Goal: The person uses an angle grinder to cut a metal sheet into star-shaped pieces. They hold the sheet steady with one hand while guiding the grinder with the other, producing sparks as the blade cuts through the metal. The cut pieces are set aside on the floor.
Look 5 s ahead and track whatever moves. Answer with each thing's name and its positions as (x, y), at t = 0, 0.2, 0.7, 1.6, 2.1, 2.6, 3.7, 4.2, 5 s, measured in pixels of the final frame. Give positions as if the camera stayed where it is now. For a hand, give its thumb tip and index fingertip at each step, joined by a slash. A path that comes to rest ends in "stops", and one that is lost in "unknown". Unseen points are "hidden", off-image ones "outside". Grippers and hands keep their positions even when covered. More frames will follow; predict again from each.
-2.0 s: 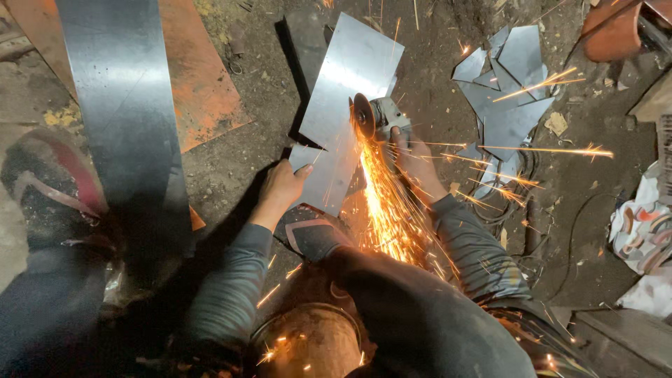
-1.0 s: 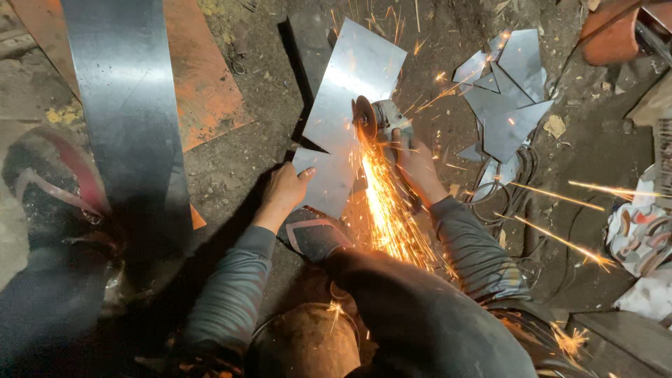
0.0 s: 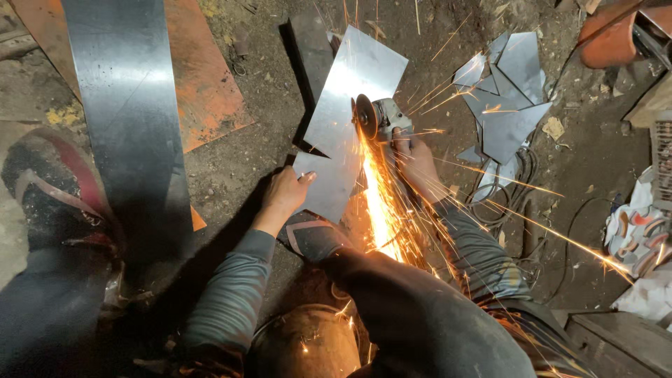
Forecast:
angle grinder: (391, 130) (390, 132) (390, 129) (389, 126) (389, 126) (387, 127) (386, 125) (387, 123) (385, 116)
notched metal sheet: (343, 123) (344, 124) (344, 125) (344, 127) (343, 130) (344, 131) (343, 134) stops
right hand: (395, 132)/(401, 154) (396, 133)/(402, 149) (397, 129)/(398, 144) (397, 128)/(400, 138) (395, 126)/(399, 135) (395, 128)/(400, 144) (393, 125)/(398, 147) (393, 123)/(396, 148) (393, 115)/(396, 135)

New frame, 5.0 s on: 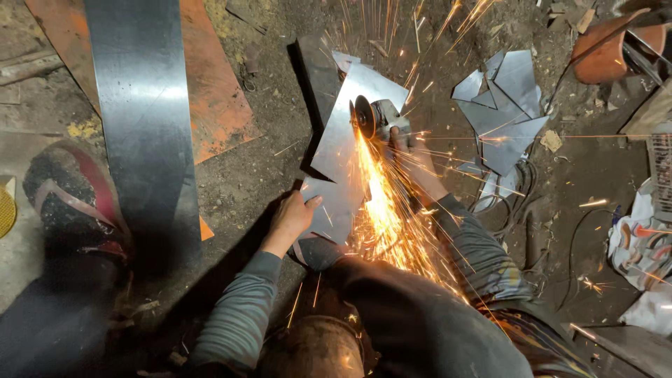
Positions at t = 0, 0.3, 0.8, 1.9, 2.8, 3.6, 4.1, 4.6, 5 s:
right hand: (395, 129)/(399, 149) (394, 128)/(398, 150) (394, 130)/(395, 143) (394, 128)/(398, 135) (393, 126)/(398, 141) (392, 125)/(396, 135) (393, 123)/(398, 139) (394, 122)/(400, 135) (393, 118)/(398, 129)

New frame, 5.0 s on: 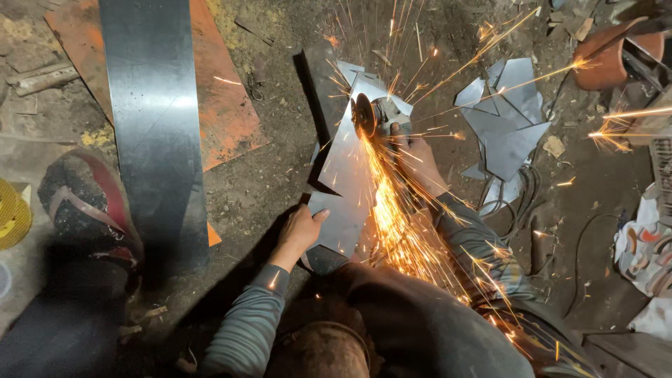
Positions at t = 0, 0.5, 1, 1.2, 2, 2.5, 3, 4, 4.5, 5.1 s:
notched metal sheet: (350, 163) (351, 164) (351, 166) (350, 166) (351, 167) (350, 168) (350, 168) (349, 169) (350, 171) (349, 178)

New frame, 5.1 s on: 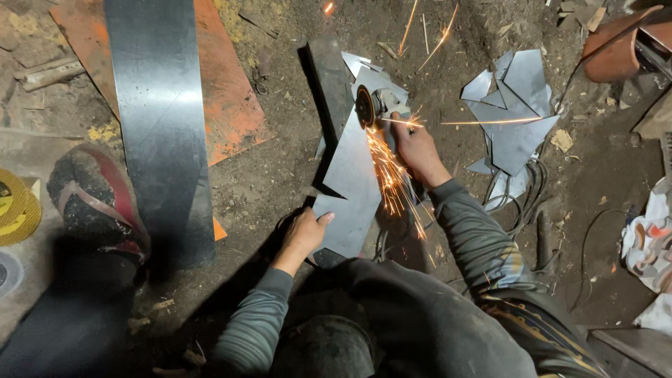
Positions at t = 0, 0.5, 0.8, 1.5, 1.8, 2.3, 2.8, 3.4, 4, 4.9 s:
angle grinder: (392, 121) (439, 167) (429, 184) (413, 178) (412, 176) (411, 176) (424, 185) (456, 239) (449, 237) (418, 213)
notched metal sheet: (352, 178) (327, 169) (297, 185) (283, 182) (283, 183) (283, 181) (308, 177) (359, 142) (356, 135) (375, 134)
left hand: (333, 215)/(312, 218) (292, 178)/(274, 178) (261, 166)/(246, 160) (259, 153)/(246, 146) (259, 153)/(247, 148) (258, 153)/(246, 148) (282, 152)/(271, 147) (353, 107)/(347, 79) (322, 158)/(326, 164) (348, 151)/(342, 142)
right hand: (399, 118)/(404, 130) (455, 163)/(445, 177) (441, 182)/(443, 190) (421, 172)/(425, 179) (422, 171)/(424, 179) (419, 171)/(421, 179) (437, 176)/(438, 188) (472, 236)/(467, 254) (463, 237)/(459, 254) (429, 211)/(436, 221)

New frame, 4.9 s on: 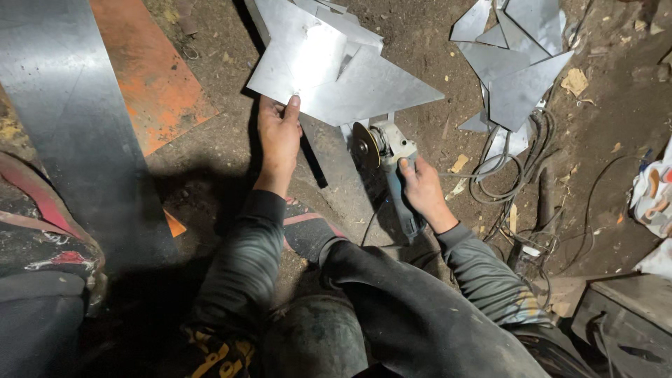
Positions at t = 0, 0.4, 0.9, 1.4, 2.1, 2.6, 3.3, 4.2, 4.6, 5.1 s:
angle grinder: (392, 165) (393, 157) (392, 155) (393, 151) (392, 158) (389, 155) (388, 147) (384, 139) stops
left hand: (298, 99)/(291, 87) (297, 101)/(286, 88) (297, 101)/(284, 89) (302, 101)/(269, 100) (315, 109)/(279, 80) (321, 114)/(277, 83) (319, 115)/(277, 84) (319, 113)/(277, 82) (316, 113)/(276, 81) (314, 117)/(276, 81)
right hand: (402, 163)/(411, 171) (399, 154)/(407, 158) (401, 151)/(406, 147) (401, 149)/(402, 149) (401, 155)/(407, 159) (396, 154)/(398, 161) (394, 148)/(395, 160) (391, 141)/(392, 147) (390, 136)/(394, 154) (387, 136)/(389, 147)

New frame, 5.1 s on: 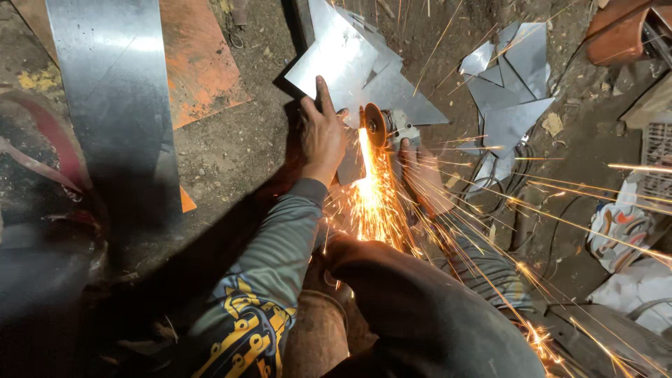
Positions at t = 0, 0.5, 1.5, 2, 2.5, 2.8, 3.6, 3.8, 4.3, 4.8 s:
angle grinder: (398, 143) (396, 141) (397, 137) (396, 133) (395, 131) (394, 132) (395, 126) stops
notched metal sheet: (355, 75) (354, 71) (355, 71) (354, 71) (355, 72) (355, 73) (357, 72) (358, 72) (356, 71) (347, 61)
right hand: (404, 143)/(402, 156) (403, 141)/(403, 153) (404, 138)/(404, 150) (402, 134)/(403, 149) (402, 132)/(405, 136) (400, 134)/(405, 152) (400, 129)/(402, 144) (403, 126)/(401, 142) (401, 125)/(400, 131) (407, 129)/(408, 142)

